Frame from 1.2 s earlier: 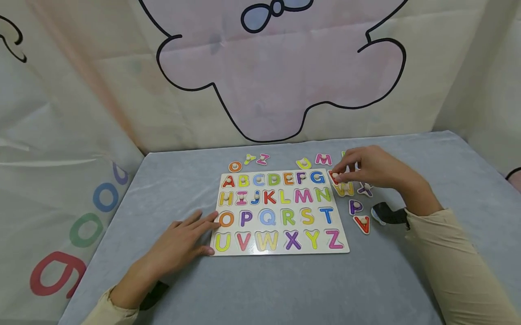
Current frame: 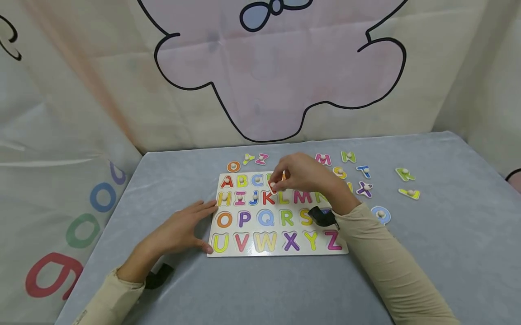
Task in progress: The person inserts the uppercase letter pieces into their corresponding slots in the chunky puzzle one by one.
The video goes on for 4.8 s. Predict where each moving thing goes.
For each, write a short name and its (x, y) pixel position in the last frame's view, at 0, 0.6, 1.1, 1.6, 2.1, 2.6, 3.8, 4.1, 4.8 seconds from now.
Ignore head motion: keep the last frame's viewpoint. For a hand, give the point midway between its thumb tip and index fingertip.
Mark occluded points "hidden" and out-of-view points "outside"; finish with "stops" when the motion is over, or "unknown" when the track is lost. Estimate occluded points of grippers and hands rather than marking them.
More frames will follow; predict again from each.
red letter K piece: (273, 186) (267, 198) stops
yellow letter L piece: (409, 193) (409, 193) (409, 193) (409, 193) (409, 193) (409, 193) (405, 189) (401, 189) (389, 185)
right hand: (275, 189) (267, 198) (266, 200) (267, 200) (275, 188) (344, 169) (414, 193) (410, 192) (394, 188)

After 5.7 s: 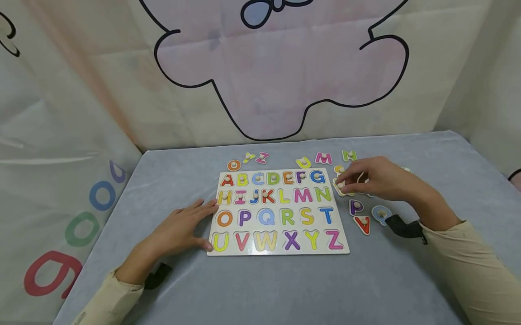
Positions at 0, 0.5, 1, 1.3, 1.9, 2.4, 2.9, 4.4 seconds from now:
yellow letter L piece: (339, 186) (293, 189) (285, 196) stops
right hand: (346, 190) (296, 193) (285, 198) (286, 197) (285, 197) (284, 197) (290, 186) (327, 158)

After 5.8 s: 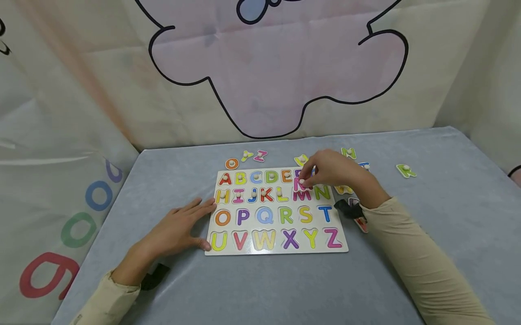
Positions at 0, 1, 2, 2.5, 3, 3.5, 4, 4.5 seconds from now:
pink letter M piece: (301, 182) (300, 193) stops
right hand: (306, 184) (303, 196) (322, 171) (335, 162) (349, 156) (366, 145) (354, 151) (353, 155)

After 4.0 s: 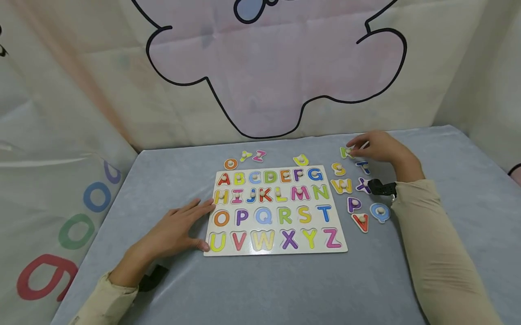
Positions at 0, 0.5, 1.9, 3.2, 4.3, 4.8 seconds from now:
green letter N piece: (346, 153) (347, 155) (329, 155) (320, 191) stops
right hand: (353, 151) (353, 155) (336, 157) (324, 193) stops

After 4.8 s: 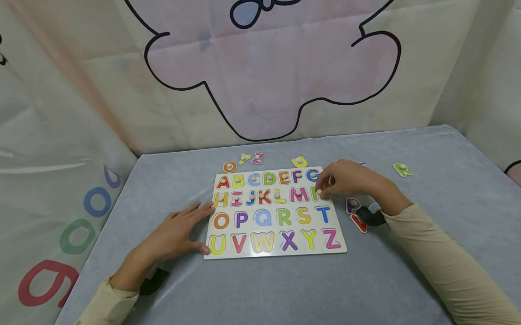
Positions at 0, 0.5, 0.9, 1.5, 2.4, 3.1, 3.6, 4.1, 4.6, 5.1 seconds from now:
orange letter O piece: (230, 167) (230, 167) (230, 167) (230, 167) (230, 167) (228, 167) (226, 167) (223, 175) (222, 207) (220, 219)
right hand: (323, 195) (347, 170) (358, 163) (368, 158) (252, 161) (232, 167) (229, 167) (226, 175) (224, 208) (222, 220)

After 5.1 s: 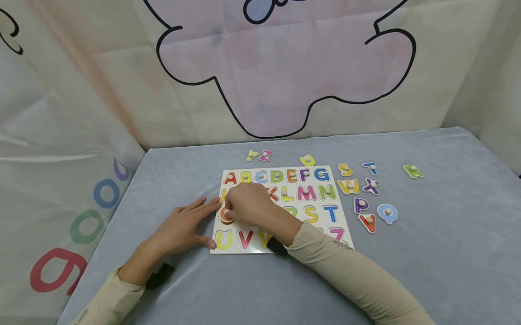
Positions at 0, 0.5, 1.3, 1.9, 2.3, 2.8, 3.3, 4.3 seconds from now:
right hand: (230, 216) (231, 217) (227, 218) (232, 210) (273, 199) (313, 177) (334, 160) (368, 205)

